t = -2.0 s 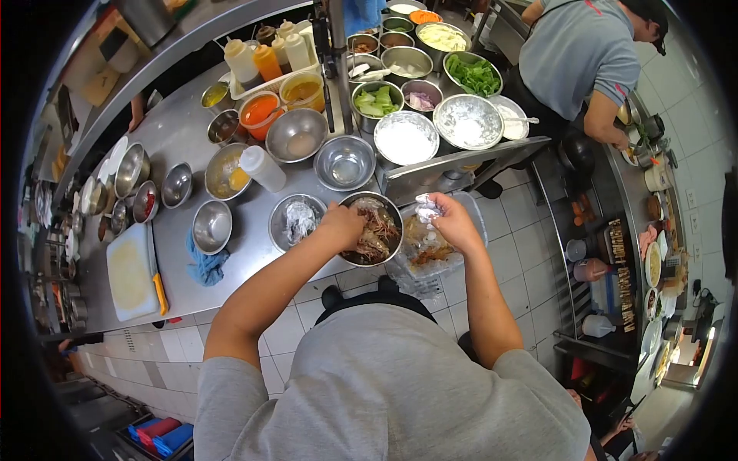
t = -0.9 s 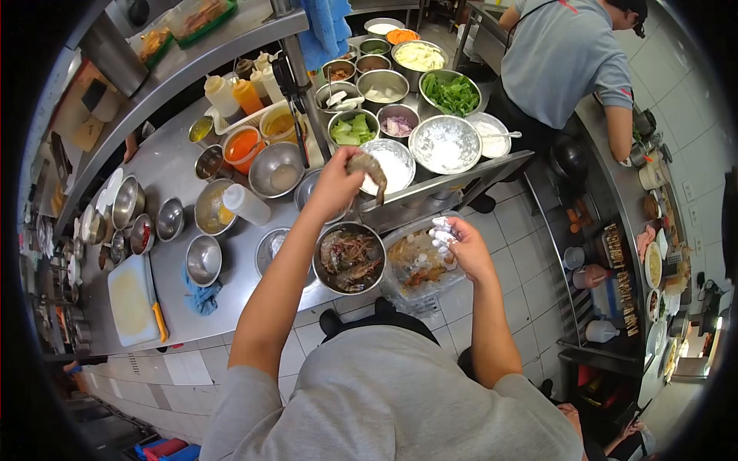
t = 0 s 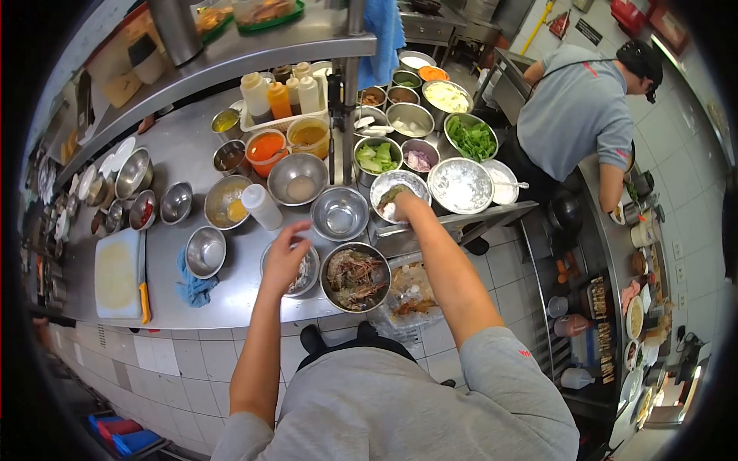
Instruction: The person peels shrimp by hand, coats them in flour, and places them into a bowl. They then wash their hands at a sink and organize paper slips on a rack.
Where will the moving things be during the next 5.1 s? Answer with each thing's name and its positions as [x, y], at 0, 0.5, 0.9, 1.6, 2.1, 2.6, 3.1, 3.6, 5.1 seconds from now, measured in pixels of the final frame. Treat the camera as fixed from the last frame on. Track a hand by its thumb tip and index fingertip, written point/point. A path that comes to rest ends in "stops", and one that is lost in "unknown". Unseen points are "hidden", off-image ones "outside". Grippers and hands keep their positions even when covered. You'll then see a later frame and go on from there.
whole raw shrimp: [391, 195] [394, 201] [398, 202] [399, 203] [399, 201] [394, 197] [390, 198] [398, 192] [285, 263]
left hand: [309, 244]/[309, 225] [232, 304]/[230, 290] [235, 314]/[235, 302] [239, 316]/[238, 302] [238, 314]/[235, 300] [233, 321]/[229, 308] [240, 319]/[236, 306] [233, 325]/[229, 311] [241, 325]/[238, 313]
right hand: [400, 216]/[400, 208] [402, 193]/[398, 180] [406, 190]/[408, 191] [404, 203]/[408, 186] [406, 207]/[410, 192] [403, 204]/[402, 182] [392, 209]/[387, 194] [407, 194]/[402, 180] [297, 256]/[291, 237]

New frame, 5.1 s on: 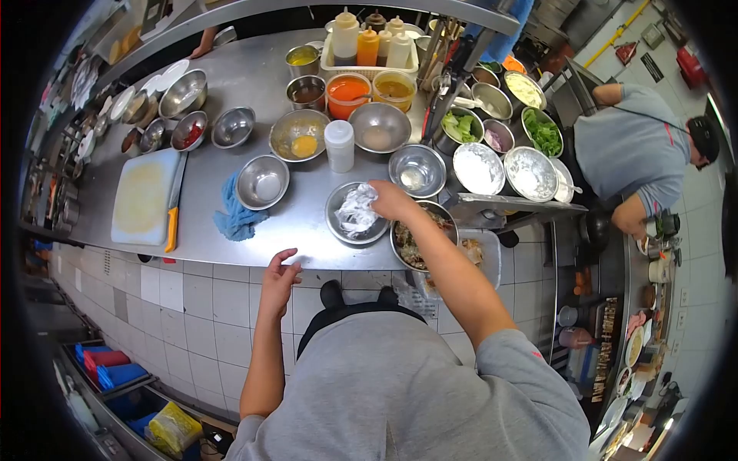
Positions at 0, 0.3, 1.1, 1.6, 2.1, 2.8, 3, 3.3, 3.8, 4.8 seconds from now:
whole raw shrimp: hidden hidden hidden [506, 171] [477, 167] stops
left hand: [299, 265]/[296, 252] [367, 250]/[369, 236] [419, 218]/[429, 208] [486, 160]/[498, 160] [457, 162]/[465, 149] [321, 242]/[322, 226] [314, 250]/[315, 235] [310, 253]/[310, 239] [313, 261]/[311, 246] [317, 270]/[315, 255]
right hand: [373, 202]/[369, 183] [431, 201]/[427, 187] [484, 238]/[481, 225] [508, 247]/[507, 234] [475, 186]/[472, 175] [479, 166]/[473, 152] [481, 166]/[474, 154] [480, 168]/[471, 157] [467, 165]/[467, 152] [482, 170]/[480, 156]

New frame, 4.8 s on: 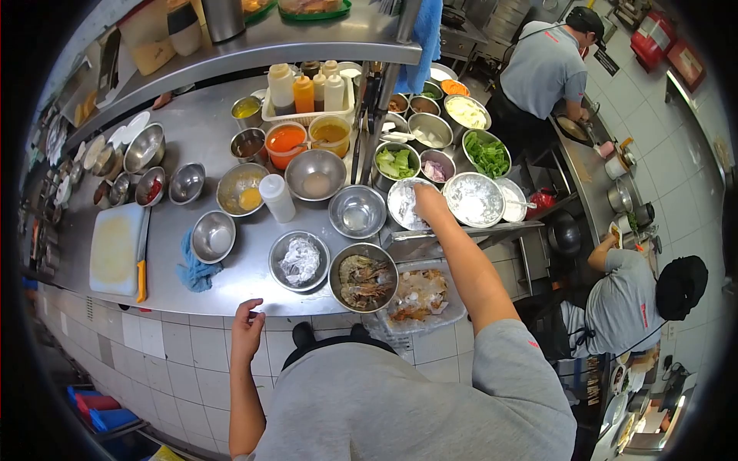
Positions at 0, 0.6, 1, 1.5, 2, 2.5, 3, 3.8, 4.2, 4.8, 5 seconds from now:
whole raw shrimp: [411, 207] [417, 201] [416, 206] [414, 207] [390, 199] [292, 256] [298, 259] stops
whole raw shrimp: hidden hidden hidden hidden hidden hidden hidden [426, 209] [417, 201] [407, 201] [406, 203]
left hand: [263, 318]/[260, 304] [248, 319]/[246, 306] [244, 316]/[242, 302] [239, 313]/[237, 301] [239, 313]/[238, 300] [257, 314]/[257, 302] [352, 287]/[357, 276] [406, 206]/[421, 198] [411, 190]/[424, 183] [280, 300]/[279, 288] [275, 303]/[275, 292]
right hand: [420, 205]/[417, 191] [418, 196]/[423, 171] [416, 206]/[425, 188] [423, 203]/[419, 190] [398, 206]/[405, 181] [298, 251]/[301, 229] [386, 259]/[383, 246] [456, 273]/[456, 261] [437, 223]/[432, 213] [418, 189]/[420, 185] [404, 196]/[415, 190]

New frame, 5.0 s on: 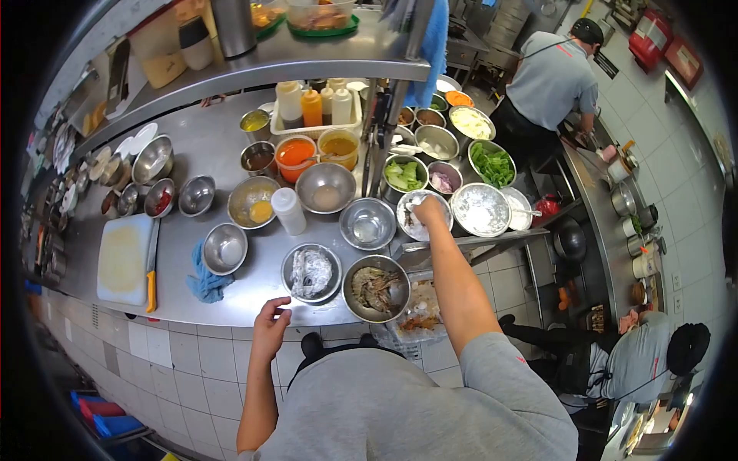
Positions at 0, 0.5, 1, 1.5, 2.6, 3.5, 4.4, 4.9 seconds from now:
whole raw shrimp: [415, 214] [418, 217] [419, 217] [422, 218] [421, 217] [312, 270] [310, 272] hidden
left hand: [289, 314]/[288, 303] [273, 327]/[271, 315] [270, 333]/[267, 321] [273, 337]/[271, 324] [268, 326]/[267, 315] [299, 281]/[295, 266] [379, 297]/[382, 284] [407, 233]/[414, 218]
right hand: [413, 208]/[424, 202] [426, 218]/[421, 204] [424, 222]/[415, 213] [420, 215]/[418, 201] [426, 210]/[428, 193] [324, 272]/[325, 250] [421, 277]/[420, 264] [479, 283]/[478, 274]

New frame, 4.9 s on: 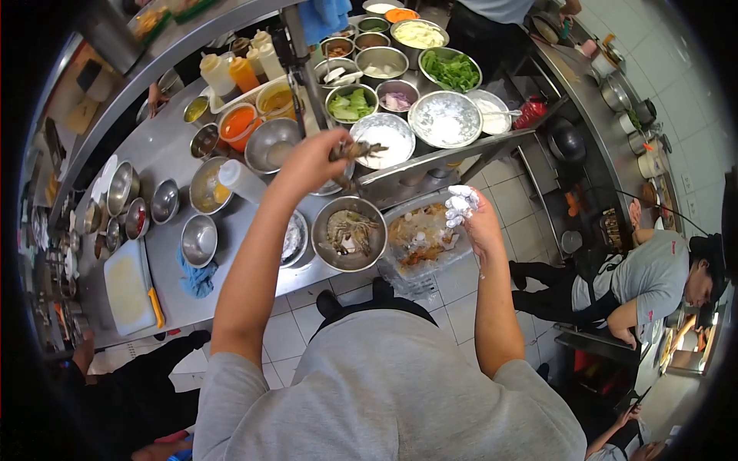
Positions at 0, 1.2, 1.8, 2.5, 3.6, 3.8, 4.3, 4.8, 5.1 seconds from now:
whole raw shrimp: [355, 151] [365, 140] [371, 145] [357, 149] [365, 147] [366, 147] [360, 145] [343, 134] [261, 215]
left hand: [344, 165]/[348, 146] [220, 269]/[218, 256] [244, 303]/[241, 291] [252, 309]/[250, 299] [253, 305]/[252, 295] [249, 305]/[248, 295] [243, 301]/[243, 291] [248, 291]/[246, 280] [256, 274]/[249, 258]
right hand: [453, 202]/[450, 192] [372, 165]/[363, 155] [383, 141]/[374, 122] [365, 153]/[357, 141] [378, 142]/[377, 130] [381, 148]/[380, 131] [369, 152]/[362, 134] [362, 136]/[362, 110] [279, 204]/[273, 184]

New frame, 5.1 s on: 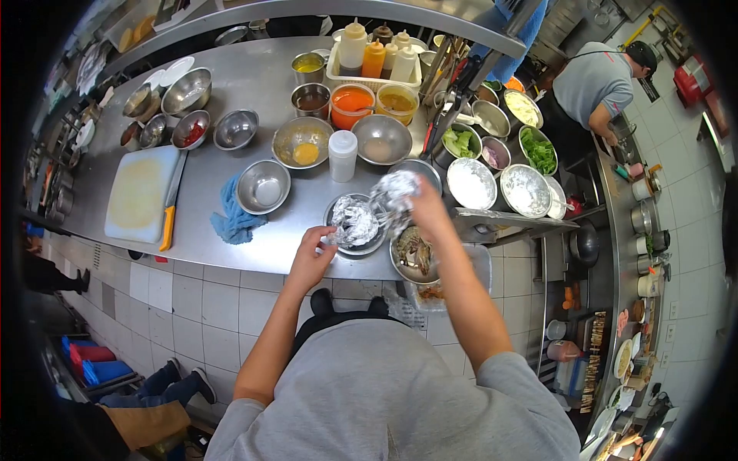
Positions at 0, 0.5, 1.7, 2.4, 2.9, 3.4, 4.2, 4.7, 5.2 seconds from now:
whole raw shrimp: [391, 201] [370, 222] stops
whole raw shrimp: hidden hidden hidden [491, 179] [466, 183] [471, 180] [462, 182] stops
left hand: [335, 249]/[335, 231] [341, 252]/[338, 232] [430, 232]/[445, 217] [480, 173]/[487, 163] [454, 180]/[454, 165] [337, 256]/[333, 241] [328, 272]/[325, 257] [329, 272]/[327, 257] [326, 277]/[327, 263]
right hand: [399, 198]/[398, 178] [380, 215]/[384, 195] [473, 271]/[471, 255] [513, 257]/[513, 244] [475, 199]/[471, 193] [481, 176]/[476, 166] [461, 183]/[455, 168] [470, 188]/[456, 178] [469, 198]/[459, 185]

